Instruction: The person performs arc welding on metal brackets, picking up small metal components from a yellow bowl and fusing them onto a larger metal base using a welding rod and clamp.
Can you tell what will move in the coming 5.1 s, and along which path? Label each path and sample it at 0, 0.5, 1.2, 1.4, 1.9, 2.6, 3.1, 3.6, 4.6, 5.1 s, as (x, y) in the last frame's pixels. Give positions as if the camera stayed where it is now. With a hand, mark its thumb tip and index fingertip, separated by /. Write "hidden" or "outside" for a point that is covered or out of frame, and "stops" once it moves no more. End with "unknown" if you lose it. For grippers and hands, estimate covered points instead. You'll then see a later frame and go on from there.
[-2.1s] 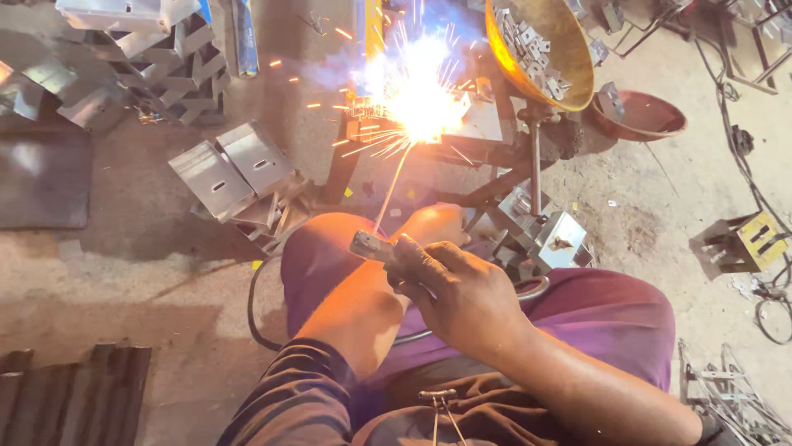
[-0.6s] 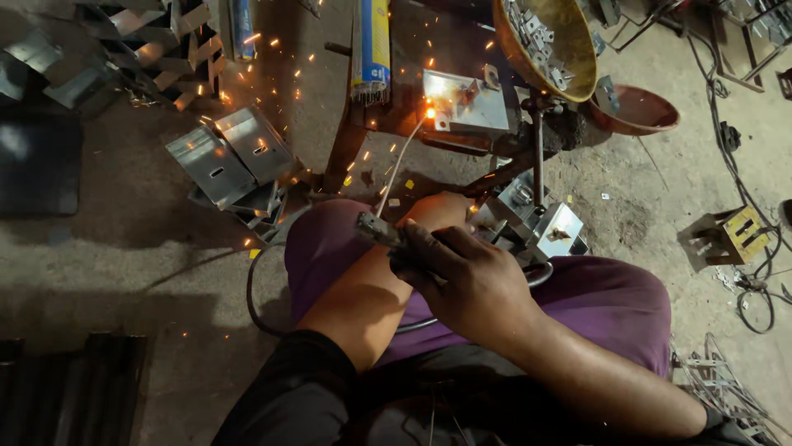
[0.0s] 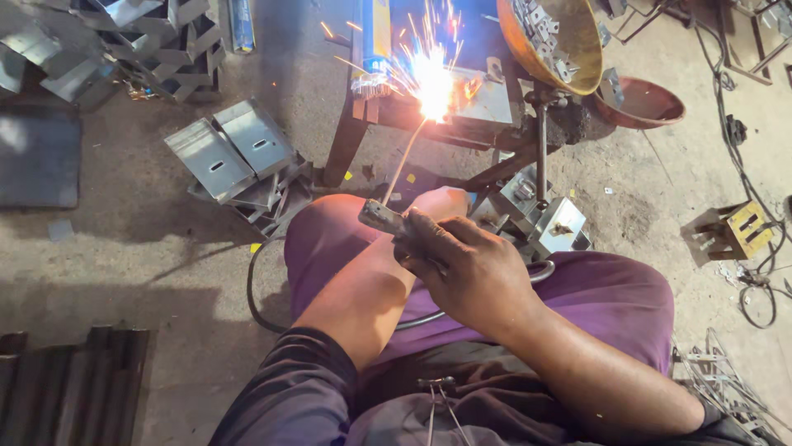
welding electrode holder with rod: (408, 234) (416, 233) (728, 213) (687, 259) (612, 340) (591, 353) (592, 373) (596, 365) hidden hidden
galvanized metal lock box: (469, 95) (469, 95) (469, 95) (469, 95) (450, 103) (503, 118) (600, 221) outside hidden hidden
galvanized metal lock box: (561, 227) (561, 227) (561, 227) (561, 227) (561, 227) (561, 227) (561, 227) (561, 227) (548, 247) (539, 251)
left hand: (474, 225)/(470, 218) (475, 225)/(471, 217) (471, 191)/(466, 185) (462, 157)/(461, 149) (429, 137)/(444, 144) (468, 128)/(457, 139) (582, 192)/(565, 196) (670, 11)/(647, 20) (485, 126)/(476, 125) (489, 126)/(481, 125)
right hand: (408, 260)/(410, 215) (412, 258)/(415, 215) (778, 198)/(733, 178) (729, 265)/(694, 249) (620, 324)/(605, 323) (597, 334)/(590, 347) (602, 355)/(586, 354) (612, 351)/(599, 356) (544, 239)/(547, 235) (538, 251)/(540, 252)

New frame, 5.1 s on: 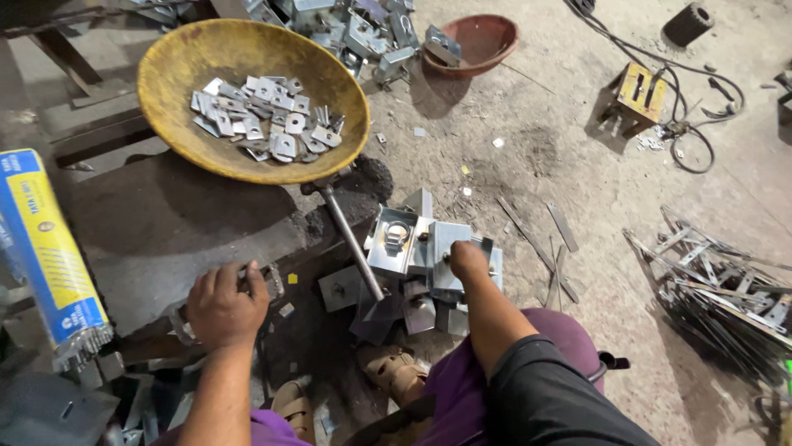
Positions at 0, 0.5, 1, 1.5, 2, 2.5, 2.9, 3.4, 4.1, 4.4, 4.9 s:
galvanized metal lock box: (452, 255) (445, 222) (205, 296) (200, 294) (192, 296) stops
small metal tab with hole: hidden hidden hidden hidden hidden hidden hidden hidden hidden (278, 311) (295, 320)
left hand: (251, 263)/(242, 268) (258, 276)/(249, 282) (172, 277)/(172, 280) (227, 326)/(183, 256) (219, 300)/(166, 253) (211, 291)/(180, 261) (213, 294)/(183, 266) (190, 290)/(168, 268) (242, 287)/(259, 288) (280, 305)/(282, 300) (289, 318)/(292, 314)
right hand: (451, 256)/(454, 254) (454, 215)/(454, 213) (243, 258)/(252, 235) (212, 258)/(223, 239) (312, 141)/(312, 124) (301, 153)/(295, 130) (253, 123)/(262, 126) (251, 125)/(265, 126) (285, 302)/(267, 253) (508, 266)/(529, 246) (540, 274)/(526, 270)

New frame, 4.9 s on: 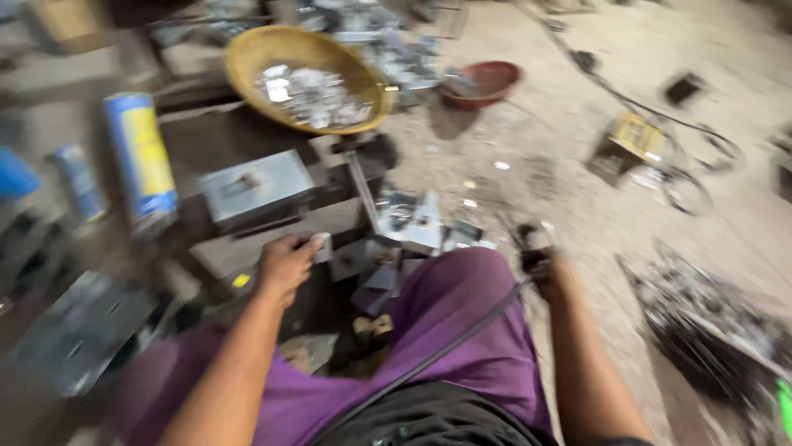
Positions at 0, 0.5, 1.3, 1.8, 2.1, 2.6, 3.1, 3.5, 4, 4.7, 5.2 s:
welding electrode holder with rod: (535, 251) (512, 167) (417, 236) (397, 241) (395, 241) (392, 239) (399, 231) (400, 226) (401, 224) (426, 206) (359, 266)
small metal tab with hole: (322, 245) (258, 241) (237, 221) (237, 220) (236, 221) hidden hidden hidden hidden (236, 218) (243, 222)
left hand: (318, 242)/(320, 241) (262, 234)/(265, 237) (254, 227)/(261, 238) (255, 226)/(266, 240) (255, 227)/(264, 240) (253, 230)/(263, 238) (252, 231)/(258, 236) (256, 229)/(255, 234) (256, 230)/(256, 234) (244, 222)/(261, 236) (323, 249)/(324, 253)
right hand: (532, 252)/(522, 250) (546, 169)/(501, 161) (391, 271)/(412, 235) (376, 279)/(396, 221) (376, 279)/(393, 229) (374, 277)/(387, 223) (380, 264)/(396, 241) (380, 261)/(396, 236) (384, 255)/(394, 219) (405, 233)/(421, 199) (356, 295)/(357, 251)

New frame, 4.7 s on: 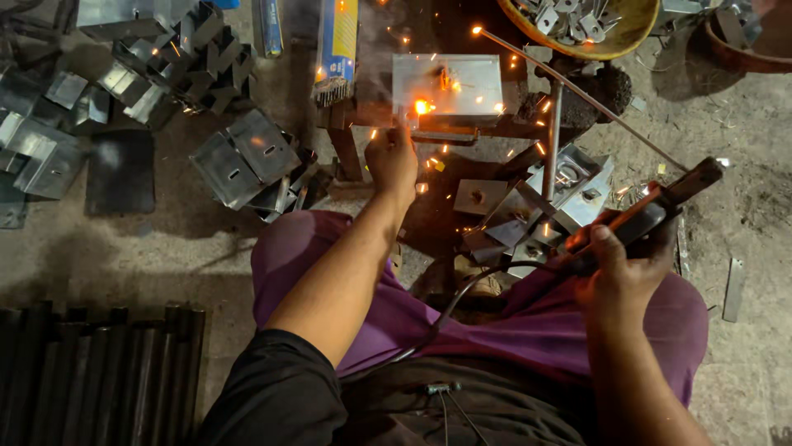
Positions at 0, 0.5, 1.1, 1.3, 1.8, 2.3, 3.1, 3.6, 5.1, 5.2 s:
welding electrode holder with rod: (650, 213) (547, 256) (354, 269) (344, 262) (322, 254) (322, 250) (325, 251) (327, 253) (678, 190) (688, 191)
galvanized metal lock box: (447, 85) (447, 85) (447, 85) (447, 85) (447, 85) (447, 85) (447, 85) (447, 85) (447, 85) (450, 103)
left hand: (401, 118)/(409, 142) (461, 184)/(458, 187) (464, 243)/(457, 231) (464, 244)/(457, 232) (463, 244)/(459, 230) (463, 246)/(460, 232) (465, 251)/(462, 234) (462, 253)/(461, 236) (461, 142)/(442, 141) (458, 104)/(434, 101)
right hand: (599, 232)/(641, 199) (522, 285)/(555, 238) (357, 305)/(357, 243) (348, 298)/(346, 238) (339, 289)/(312, 255) (329, 282)/(322, 233) (331, 287)/(324, 232) (335, 286)/(332, 232) (710, 186)/(687, 169) (703, 183)/(692, 175)

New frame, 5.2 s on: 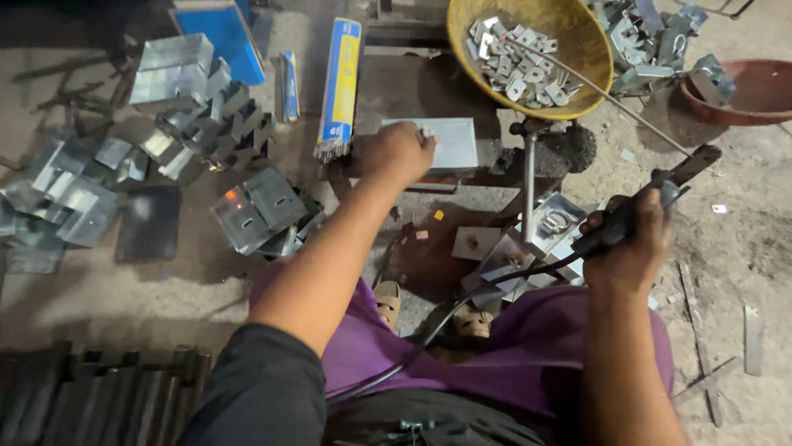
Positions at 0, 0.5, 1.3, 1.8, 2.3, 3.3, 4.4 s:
welding electrode holder with rod: (643, 204) (647, 202) (609, 188) (596, 181) (592, 174) (594, 178) (526, 233)
small metal tab with hole: hidden hidden hidden (406, 258) (414, 245) (432, 218) (388, 177)
left hand: (436, 144)/(418, 143) (413, 128)/(413, 127) (410, 216)/(422, 210) (409, 252)/(420, 242) (418, 247)/(415, 245) (423, 216)/(419, 221) (388, 185)/(389, 197)
right hand: (653, 195)/(647, 190) (637, 197)/(648, 183) (578, 197)/(616, 169) (571, 187)/(599, 164) (565, 183)/(587, 164) (566, 187)/(588, 171) (501, 246)/(526, 219)

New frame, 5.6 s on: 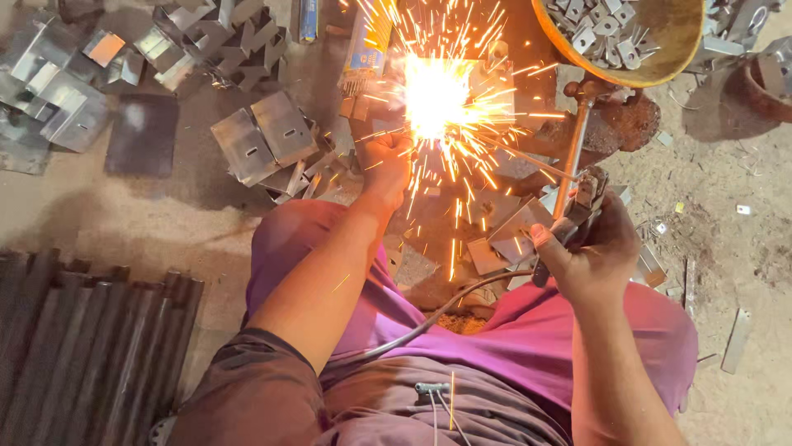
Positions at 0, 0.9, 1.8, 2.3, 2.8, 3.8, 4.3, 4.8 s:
welding electrode holder with rod: (570, 221) (567, 220) (557, 243) (382, 279) (350, 262) (333, 255) (325, 252) (329, 248)
left hand: (412, 138)/(413, 143) (407, 136)/(410, 144) (427, 142)/(426, 156) (448, 243)/(447, 224) (446, 238)/(448, 227) (462, 231)/(463, 221) stops
right hand: (541, 229)/(570, 205) (534, 225)/(568, 197) (517, 259)/(552, 220) (369, 308)/(390, 250) (349, 286)/(353, 238) (323, 281)/(332, 229) (319, 272)/(321, 227) (321, 266)/(326, 228)

